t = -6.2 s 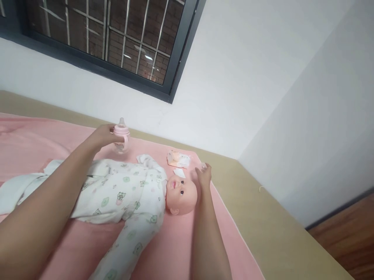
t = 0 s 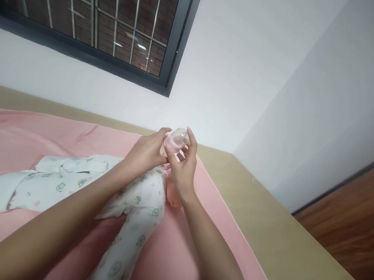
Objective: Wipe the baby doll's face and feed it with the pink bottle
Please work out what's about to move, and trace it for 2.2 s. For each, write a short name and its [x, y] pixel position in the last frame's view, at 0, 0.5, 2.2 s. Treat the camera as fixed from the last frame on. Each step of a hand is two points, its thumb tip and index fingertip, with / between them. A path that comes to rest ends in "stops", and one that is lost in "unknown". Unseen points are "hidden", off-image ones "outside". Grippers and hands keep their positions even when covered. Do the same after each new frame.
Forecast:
pink baby bottle: [171, 145] [169, 148] [109, 143]
clear bottle cap: [181, 137] [182, 138] [201, 167]
left hand: [168, 158]/[172, 135] [172, 160]/[176, 140] [113, 147]/[106, 133]
right hand: [171, 147]/[188, 129] [174, 146]/[191, 128] [199, 164]/[205, 164]

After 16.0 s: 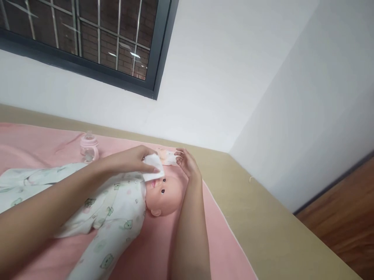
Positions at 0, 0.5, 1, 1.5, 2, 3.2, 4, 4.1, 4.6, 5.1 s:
white folded wipe: [154, 166] [148, 185] [152, 181] [155, 178] [159, 175] [160, 177] [156, 181] [156, 182] [154, 177] [157, 174]
left hand: [159, 172]/[155, 172] [147, 185]/[146, 186] [145, 181]/[145, 183] [146, 177]/[142, 179] [149, 176]/[150, 179] [156, 177]/[151, 180] [150, 185]/[149, 185] [150, 185]/[148, 185] [148, 179]/[147, 180] [152, 175]/[151, 178]
right hand: [183, 148]/[178, 150] [170, 162]/[169, 162] stops

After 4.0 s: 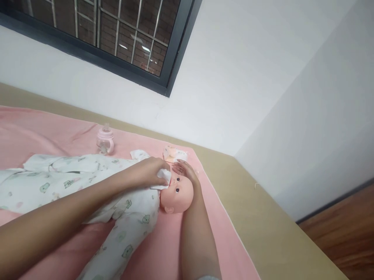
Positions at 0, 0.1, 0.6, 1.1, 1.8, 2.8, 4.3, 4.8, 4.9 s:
white folded wipe: [164, 178] [163, 178] [161, 173] [164, 171] [166, 174] [156, 156] [171, 168] stops
left hand: [165, 183]/[164, 182] [165, 182]/[163, 182] [163, 177]/[162, 177] [167, 173]/[165, 175] [170, 177]/[169, 178] [162, 156]/[163, 151] [108, 144]/[108, 136] [111, 144]/[106, 137] [111, 144]/[107, 138]
right hand: [180, 161]/[178, 160] [179, 161]/[178, 160] [179, 162]/[178, 161] [179, 162]/[178, 161] [179, 161]/[178, 161] [169, 164]/[162, 163] [192, 171]/[199, 164] [191, 174]/[199, 166] [192, 174]/[200, 166]

